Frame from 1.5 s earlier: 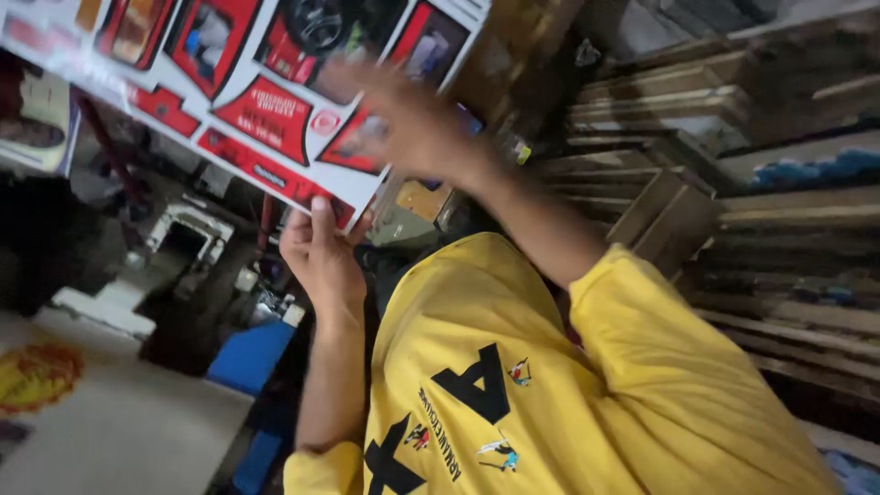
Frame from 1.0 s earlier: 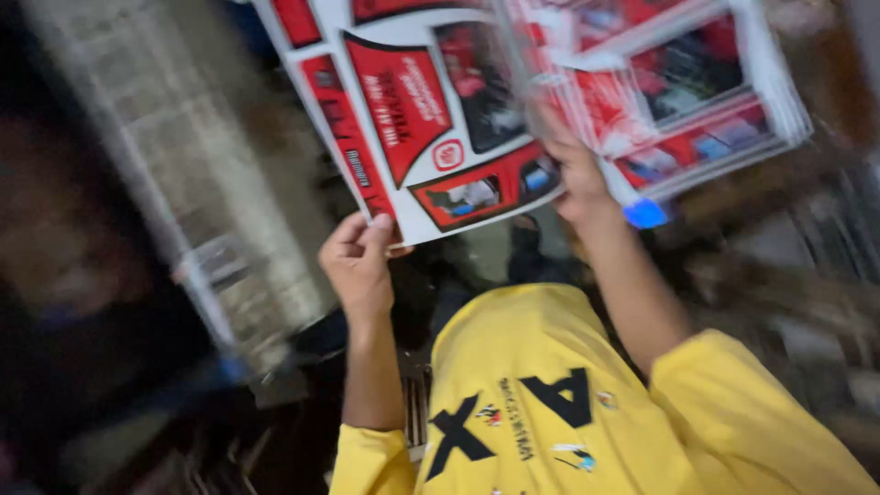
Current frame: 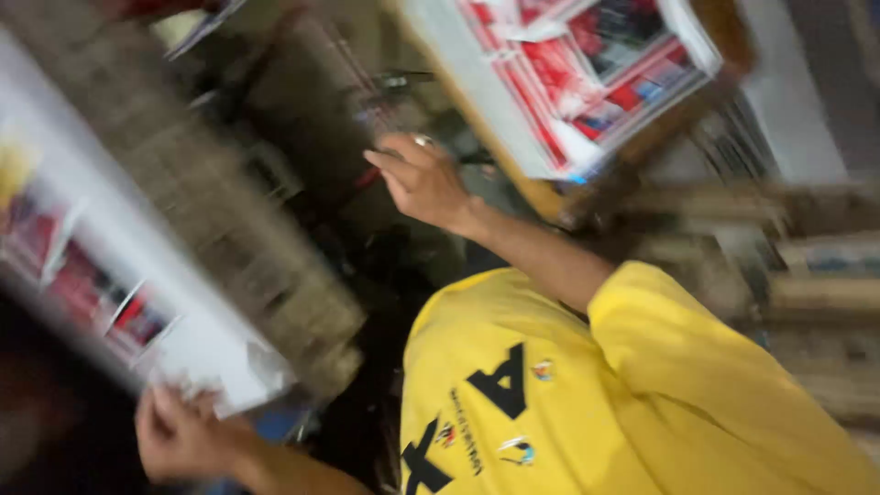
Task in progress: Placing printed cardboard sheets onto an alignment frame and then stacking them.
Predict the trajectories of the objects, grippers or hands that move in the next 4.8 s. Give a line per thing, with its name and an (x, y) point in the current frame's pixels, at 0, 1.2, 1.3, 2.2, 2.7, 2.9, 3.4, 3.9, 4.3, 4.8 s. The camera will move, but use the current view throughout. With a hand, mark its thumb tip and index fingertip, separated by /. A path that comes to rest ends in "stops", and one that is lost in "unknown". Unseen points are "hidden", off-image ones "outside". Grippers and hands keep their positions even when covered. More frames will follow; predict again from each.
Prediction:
red car-print sheet: (591, 41) (441, 46) (389, 71) (153, 205) hidden hidden hidden hidden hidden hidden
red car-print sheet: hidden (546, 50) (546, 50) (546, 50) (546, 50) (432, 7) outside (311, 104) (223, 142) (148, 165)
left hand: (162, 384)/(162, 376) (373, 174)/(349, 140) (336, 211)/(317, 182) (235, 279)/(241, 288) (377, 293)/(362, 306) (431, 267)/(431, 262) (401, 167)/(406, 160) (316, 238)/(321, 230) (258, 231)/(268, 235) (186, 293)/(185, 301)
right hand: (388, 170)/(371, 156) (513, 103)/(516, 69) (481, 125)/(468, 105) (310, 216)/(297, 208) (420, 147)/(418, 105) (432, 163)/(416, 116) (427, 141)/(426, 82) (458, 129)/(436, 99) (348, 177)/(334, 143) (355, 193)/(331, 177)

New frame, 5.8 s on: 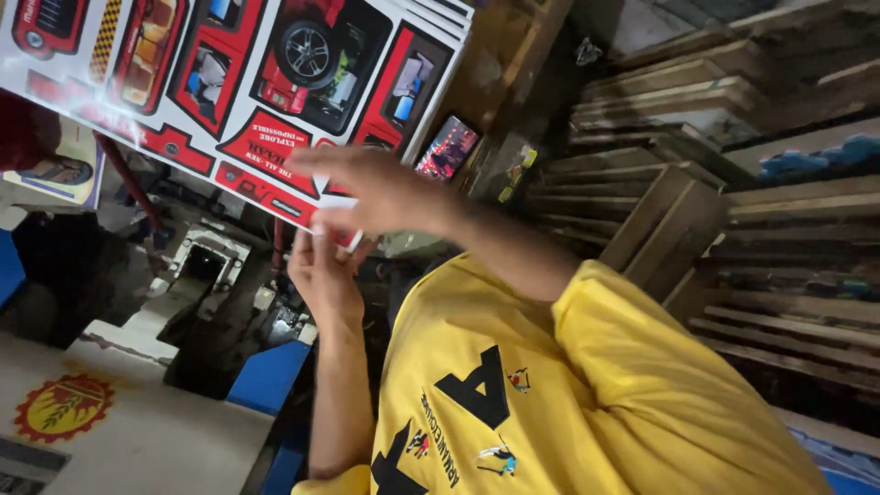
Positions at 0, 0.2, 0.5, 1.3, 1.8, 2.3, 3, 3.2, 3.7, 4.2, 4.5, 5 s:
red car-print sheet: (227, 76) (204, 135) outside (106, 281) hidden hidden hidden outside hidden hidden hidden hidden
red car-print sheet: hidden hidden (272, 128) (272, 128) (272, 128) (228, 65) (28, 309) outside (13, 338) outside hidden hidden
left hand: (322, 224)/(326, 208) (268, 243)/(240, 212) (127, 381)/(76, 343) (219, 309)/(232, 318) (197, 406)/(211, 390) (327, 256)/(335, 248) (171, 344)/(154, 317) (169, 370)/(183, 355) (140, 338)/(157, 341) (273, 445)/(270, 444) (409, 305)/(405, 296) (411, 220)/(428, 208)
right hand: (319, 214)/(293, 161) (393, 116)/(389, 54) (321, 176)/(300, 148) (240, 264)/(199, 246) (297, 207)/(272, 168) (312, 209)/(294, 181) (333, 170)/(317, 146) (240, 263)/(209, 223) (175, 272)/(131, 258) (359, 233)/(328, 203) (393, 233)/(359, 199) (425, 202)/(397, 139)

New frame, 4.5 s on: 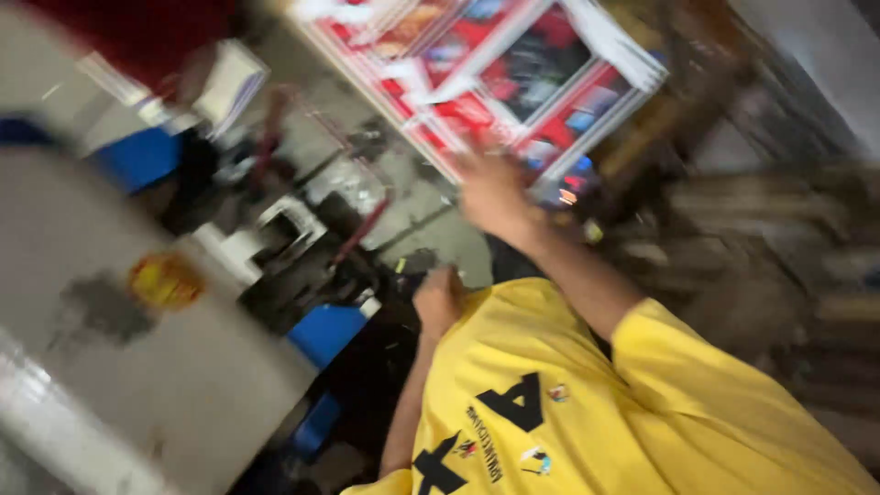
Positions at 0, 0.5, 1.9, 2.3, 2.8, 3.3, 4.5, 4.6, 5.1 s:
red car-print sheet: (474, 69) (479, 56) (192, 226) hidden hidden hidden hidden hidden hidden
red car-print sheet: hidden hidden (466, 64) (466, 64) (462, 30) (393, 55) (80, 227) (80, 227) hidden
left hand: (454, 283)/(453, 273) (494, 173)/(507, 173) (231, 326)/(233, 336) (361, 279)/(360, 270) (437, 209)/(443, 209) (354, 164)/(332, 139) (266, 282)/(275, 269) (316, 279)/(343, 274) (463, 178)/(451, 190)
right hand: (470, 193)/(451, 157) (511, 159)/(501, 108) (333, 241)/(312, 226) (442, 157)/(444, 116) (426, 174)/(416, 144) (495, 118)/(503, 89) (355, 236)/(330, 221) (384, 240)/(362, 226) (555, 181)/(565, 147)

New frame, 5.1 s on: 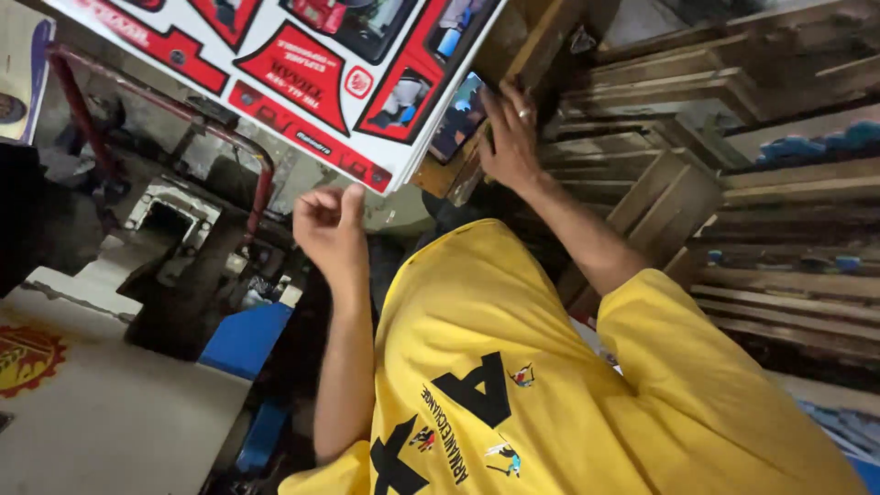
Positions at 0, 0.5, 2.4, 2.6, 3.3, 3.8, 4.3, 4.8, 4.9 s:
red car-print sheet: (296, 48) (281, 48) (231, 80) (222, 96) (101, 144) (152, 203) outside hidden hidden
red car-print sheet: hidden hidden hidden hidden (515, 16) (515, 16) (515, 16) outside outside
left hand: (352, 185)/(340, 204) (349, 182)/(346, 189) (269, 189)/(280, 179) (221, 213)/(222, 195) (128, 273)/(139, 243) (188, 296)/(205, 294) (110, 387)/(120, 386) (364, 219)/(367, 216) (375, 209)/(376, 204)
right hand: (480, 134)/(484, 92) (479, 118)/(487, 66) unknown

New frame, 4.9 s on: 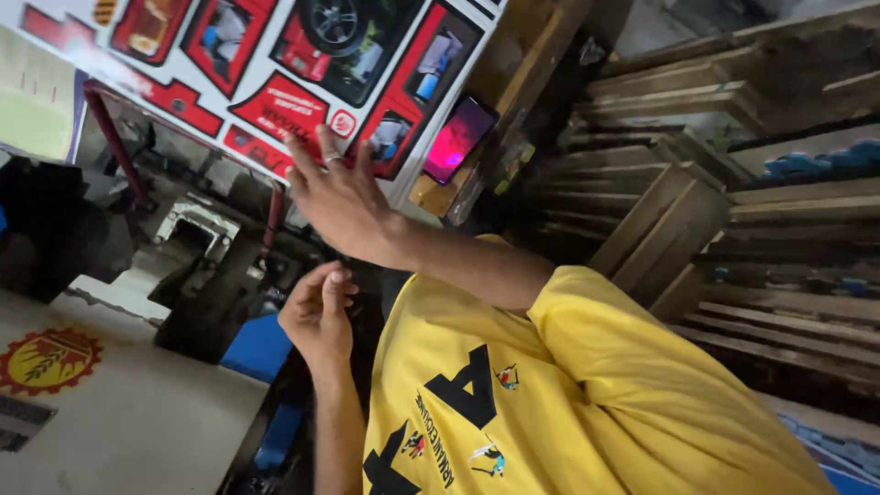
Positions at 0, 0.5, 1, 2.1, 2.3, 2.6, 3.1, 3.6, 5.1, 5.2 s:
red car-print sheet: (268, 55) (241, 101) (124, 232) hidden hidden hidden hidden hidden hidden hidden
red car-print sheet: hidden hidden (364, 86) (364, 86) (251, 94) (223, 77) (214, 99) (264, 160) (225, 99) (238, 102)
left hand: (333, 273)/(336, 266) (301, 212)/(306, 194) (158, 415)/(175, 382) (130, 480)/(134, 461) (265, 341)/(261, 329) (312, 286)/(312, 275) (285, 258)/(290, 254) (315, 262)/(309, 238) (196, 206)/(222, 163) (266, 232)/(287, 199)
right hand: (314, 200)/(298, 166) (325, 178)/(305, 119) (310, 192)/(291, 171) (242, 233)/(214, 206) (304, 211)/(269, 159) (290, 223)/(272, 197) (268, 217)/(277, 195) (315, 211)/(308, 204) (313, 190)/(305, 179) (326, 176)/(291, 161)

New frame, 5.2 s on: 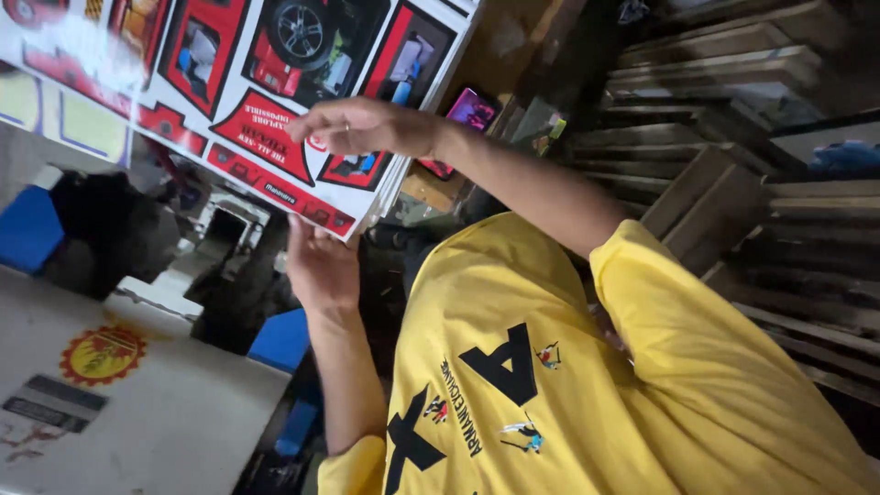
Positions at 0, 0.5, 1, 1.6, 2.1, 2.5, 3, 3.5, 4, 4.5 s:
red car-print sheet: (234, 76) (199, 156) (115, 184) (65, 235) hidden hidden hidden hidden hidden hidden
red car-print sheet: hidden hidden outside outside outside outside (105, 70) (99, 233) (96, 247) hidden
left hand: (275, 214)/(295, 182) (227, 266)/(196, 228) (202, 282)/(226, 277) (193, 303)/(192, 314) (296, 258)/(292, 246) (309, 171)/(323, 165) (147, 211)/(94, 177) (201, 306)/(215, 309) (214, 282)/(225, 294) (260, 288)/(257, 274)
right hand: (329, 150)/(295, 139) (374, 80)/(368, 23) (259, 184)/(225, 144) (243, 213)/(214, 212) (319, 133)/(295, 85) (292, 135)/(294, 127) (340, 62)/(331, 25) (215, 230)/(182, 194) (239, 225)/(197, 210) (300, 127)/(278, 71)

